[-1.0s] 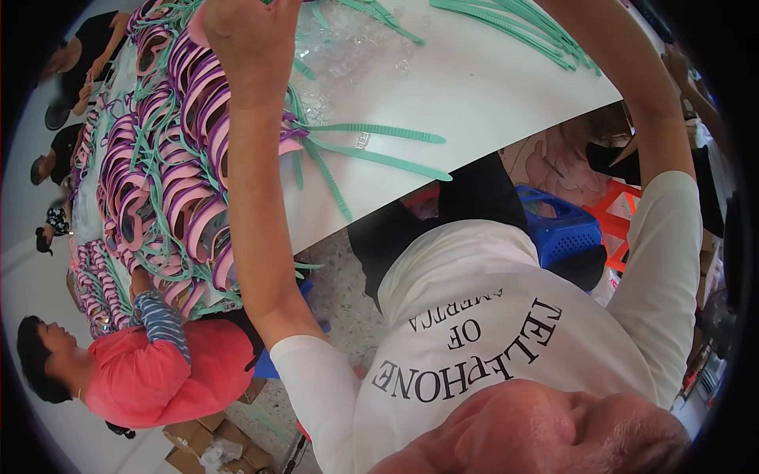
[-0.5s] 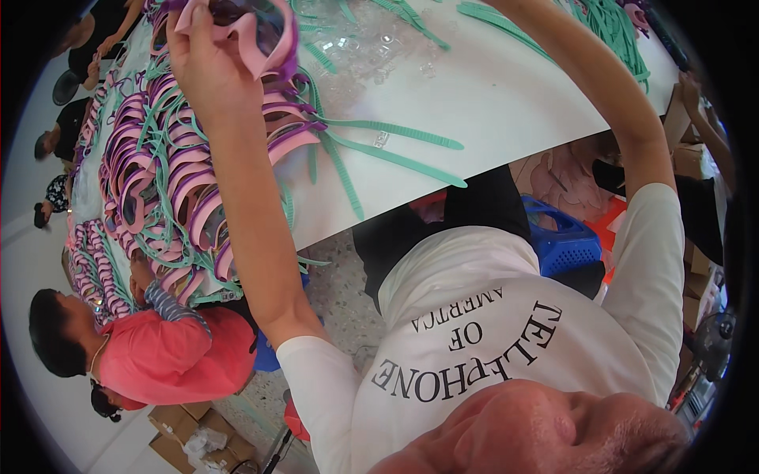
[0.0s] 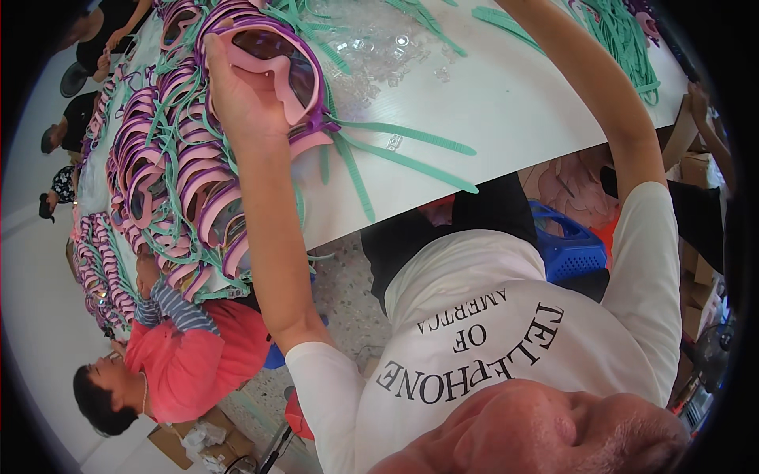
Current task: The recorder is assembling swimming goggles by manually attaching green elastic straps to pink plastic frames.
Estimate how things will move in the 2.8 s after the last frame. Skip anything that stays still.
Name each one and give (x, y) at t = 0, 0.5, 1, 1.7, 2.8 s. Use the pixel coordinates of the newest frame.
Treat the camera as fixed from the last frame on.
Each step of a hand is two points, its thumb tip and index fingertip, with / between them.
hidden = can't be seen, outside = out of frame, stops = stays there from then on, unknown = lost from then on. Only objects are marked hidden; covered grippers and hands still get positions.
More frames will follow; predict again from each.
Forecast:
pink and purple goggle frame: (270, 73) (332, 70) (340, 72) (301, 107) (385, 92)
green elastic strap: hidden (404, 29) (405, 77) (372, 94) (467, 91)
left hand: (207, 41)/(242, 33) (263, 25)/(293, 14) (262, 16)/(289, 7) (246, 65)/(280, 51) (394, 96)/(393, 71)
right hand: outside outside (369, 52)/(357, 67) (322, 85)/(326, 98) (434, 93)/(431, 96)

